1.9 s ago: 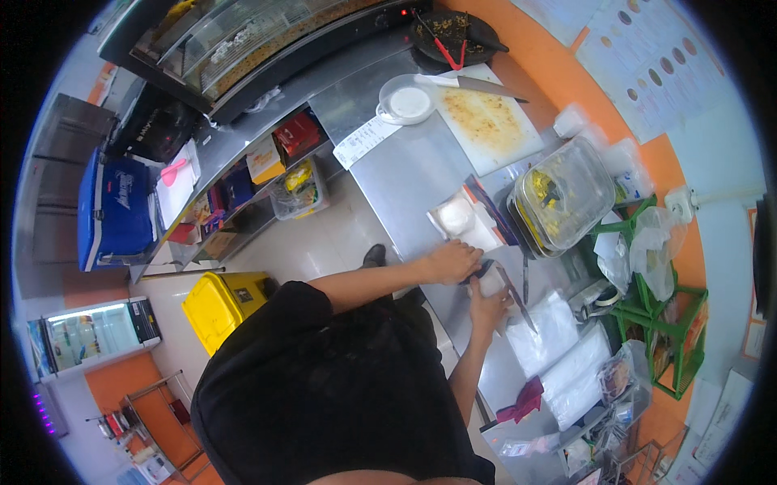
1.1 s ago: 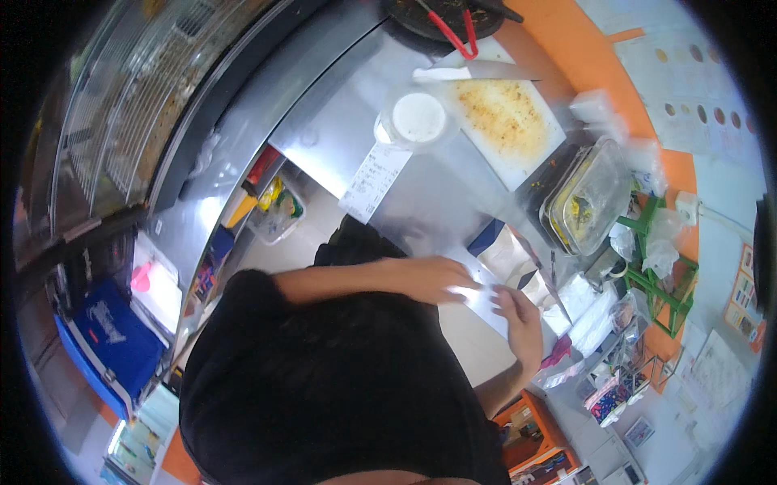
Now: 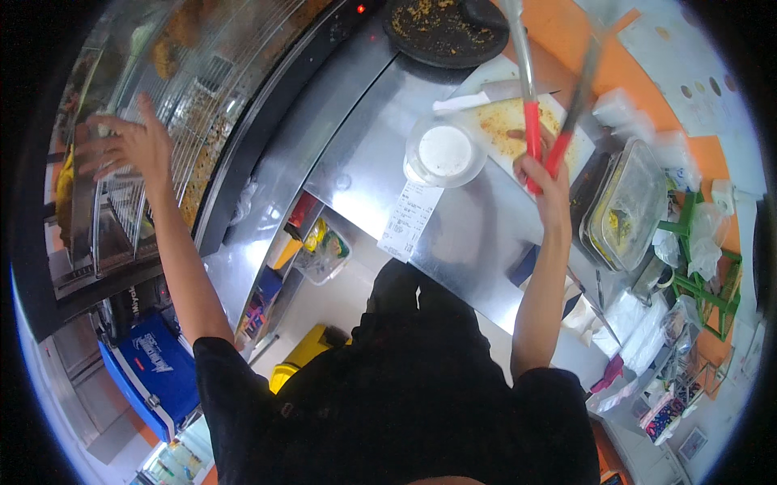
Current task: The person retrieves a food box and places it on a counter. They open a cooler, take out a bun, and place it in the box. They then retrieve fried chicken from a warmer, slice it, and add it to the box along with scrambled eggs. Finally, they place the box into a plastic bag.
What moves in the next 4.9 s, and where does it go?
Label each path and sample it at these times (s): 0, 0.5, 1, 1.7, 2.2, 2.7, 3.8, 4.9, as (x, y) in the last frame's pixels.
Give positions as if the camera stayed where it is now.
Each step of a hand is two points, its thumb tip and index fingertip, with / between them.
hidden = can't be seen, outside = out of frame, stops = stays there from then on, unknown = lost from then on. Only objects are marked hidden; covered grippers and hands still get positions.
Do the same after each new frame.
red-handled metal tongs: (552, 97) (405, 292) (383, 222) (216, 120) (82, 132) (78, 185) (129, 93) (591, 79)
round breaded chicken cutlet: hidden hidden (50, 257) (50, 257) (64, 283) (104, 257) (126, 126) (548, 134)
steel tray of fried chicken: hidden hidden (65, 237) (73, 222) (69, 291) (79, 297) (93, 277) (93, 260)
sliding glass warmer door: (140, 145) (156, 92) (98, 73) stops
left hand: (151, 92)/(96, 123) (194, 54)/(147, 28) (113, 230)/(95, 220) (89, 223)/(76, 215) (105, 300)/(87, 297) (125, 318)/(109, 315) (141, 324)/(125, 319) (125, 307)/(116, 314)
right hand: (520, 156)/(521, 129) (433, 356)/(423, 324) (401, 315)/(419, 272) (301, 201)/(311, 127) (79, 119)/(131, 29) (45, 188)/(73, 96) (93, 110)/(209, 77) (628, 176)/(650, 189)

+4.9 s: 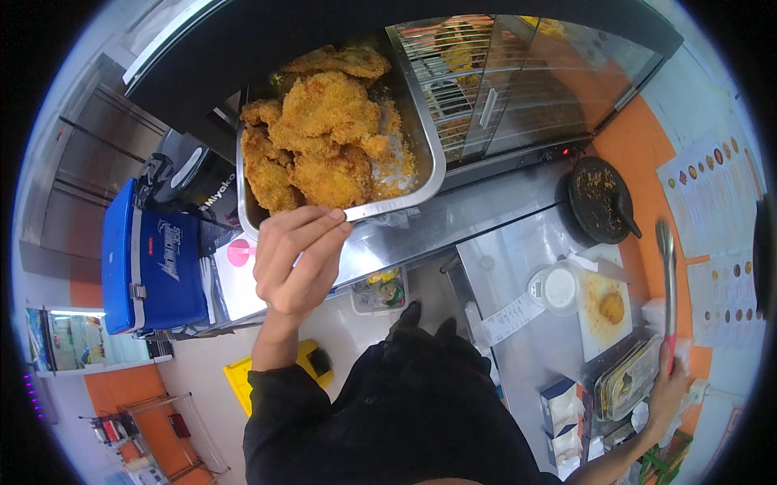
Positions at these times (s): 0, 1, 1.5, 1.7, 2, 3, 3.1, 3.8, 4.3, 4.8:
red-handled metal tongs: (669, 297) (464, 81) (595, 181) (650, 274) (640, 335) (646, 282) (632, 239) (612, 213) stops
white-handled kitchen knife: (600, 268) (600, 268) (600, 268) (600, 268) (600, 268) (600, 268) (600, 268) (594, 266) (611, 268) (639, 312)
long breaded chicken cutlet: (340, 62) (336, 73) (475, 102) (600, 175) (623, 279) (600, 291) stops
steel tray of fried chicken: (338, 139) (340, 154) (345, 135) (397, 102) (379, 76) (535, 32) stops
left hand: (340, 222)/(342, 222) (359, 253)/(363, 243) (348, 220)/(353, 218) (308, 154)/(312, 146) (293, 100)/(294, 92) (418, 338)/(416, 328) (415, 332)/(413, 322) (455, 281)/(449, 276) (494, 274)/(486, 272) (576, 263)/(577, 262)
right hand: (663, 349)/(666, 361) (587, 165)/(583, 105) (655, 282)/(678, 260) (650, 359)/(674, 341) (634, 385)/(648, 374) (630, 328)/(652, 321) (613, 274)/(630, 276) (579, 259)/(579, 264) (597, 254)/(591, 265) (627, 327)/(607, 333)

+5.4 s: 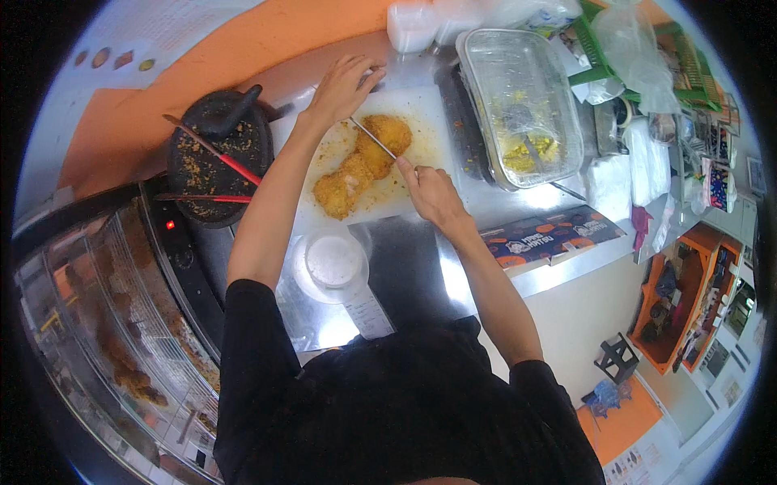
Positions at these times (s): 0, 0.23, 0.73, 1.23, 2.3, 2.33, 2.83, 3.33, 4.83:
white-handled kitchen knife: (381, 144) (375, 154) (393, 140) (385, 147) (378, 158) (376, 158) (379, 153) (364, 181) (342, 195)
left hand: (381, 75)/(378, 64) (374, 82)/(373, 61) (400, 67)/(401, 48) (395, 75)/(398, 54) (382, 85)/(386, 62) (379, 88)/(382, 65) (380, 85)/(384, 62) (366, 110)/(372, 84) (342, 118)/(339, 91)
right hand: (401, 160)/(417, 190) (394, 169)/(416, 195) (412, 162)/(426, 195) (404, 171)/(421, 196) (404, 181)/(418, 213) (402, 181)/(417, 212) (401, 175)/(416, 210) (389, 204)/(407, 228) (358, 223)/(376, 243)

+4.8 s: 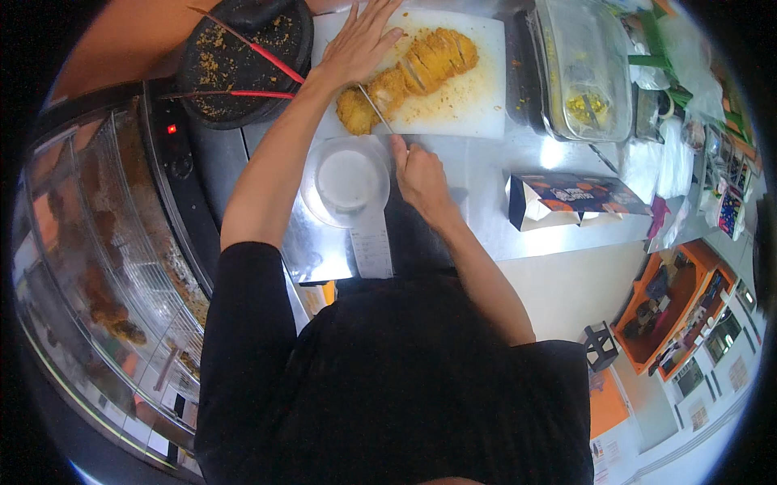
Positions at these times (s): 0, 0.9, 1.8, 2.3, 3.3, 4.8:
white-handled kitchen knife: (378, 110) (381, 109) (399, 102) (374, 131) (386, 140) (384, 98)
left hand: (399, 26)/(400, 1) (404, 23)/(408, 0) (430, 22)/(438, 2) (384, 43)/(389, 21) (394, 38)/(402, 18) (400, 24)/(405, 7)
right hand: (396, 138)/(407, 166) (400, 140)/(410, 165) (418, 137)/(420, 170) (403, 160)/(412, 193) (422, 171)/(436, 202) (406, 133)/(417, 161)

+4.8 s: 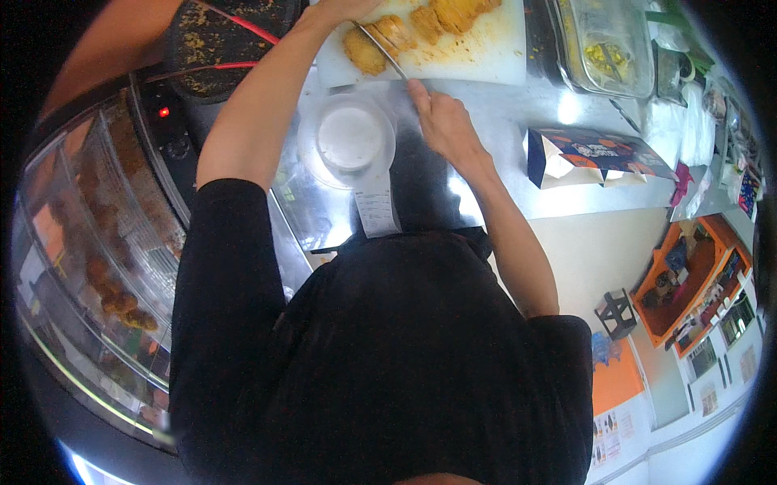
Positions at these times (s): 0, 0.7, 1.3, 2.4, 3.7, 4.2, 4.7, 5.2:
red-handled metal tongs: (231, 42) (231, 42) (231, 42) (231, 42) (222, 144) (234, 151) (372, 66) outside
white-handled kitchen knife: (384, 52) (378, 55) (373, 71) (380, 33) (450, 51) (442, 48) (432, 39) (433, 47)
left hand: outside outside outside (269, 81)/(294, 79) (274, 190)/(284, 182) (297, 202)/(306, 191) (444, 160)/(443, 142) (487, 132)/(431, 107)
right hand: (410, 86)/(425, 116) (405, 89)/(419, 121) (396, 111)/(411, 133) (426, 74)/(456, 84) (460, 114)/(477, 102) (464, 107)/(478, 90) (449, 103)/(465, 57) outside

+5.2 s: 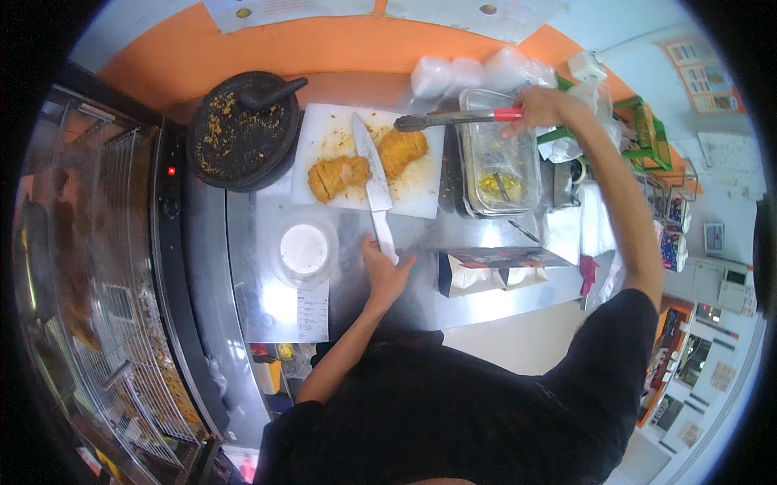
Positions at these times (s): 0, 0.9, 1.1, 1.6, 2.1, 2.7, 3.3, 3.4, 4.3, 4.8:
red-handled metal tongs: (464, 118) (441, 124) (433, 130) (435, 134) (505, 171) (544, 319) (534, 285) (559, 287) (528, 318) (455, 168)
round breaded chicken cutlet: (402, 150) (397, 155) (396, 155) (398, 152) (443, 141) (509, 290) (513, 274) (510, 274) (483, 270) (483, 270)
left hand: (408, 257)/(366, 236) (408, 247)/(407, 238) (409, 246)/(408, 237) (400, 236)/(403, 234) (400, 237)/(378, 226) (465, 287)/(469, 253) (456, 285)/(464, 241) (456, 287)/(465, 242) (459, 292)/(457, 258) (399, 306)/(400, 286)
right hand: (507, 136)/(528, 120) (494, 119)/(496, 103) (483, 130)/(487, 114) (480, 141)/(497, 128) (542, 221)/(552, 234) (552, 346)/(562, 356) (533, 293)/(545, 277) (522, 292)/(529, 276) (541, 336)/(582, 325) (461, 185)/(491, 178)

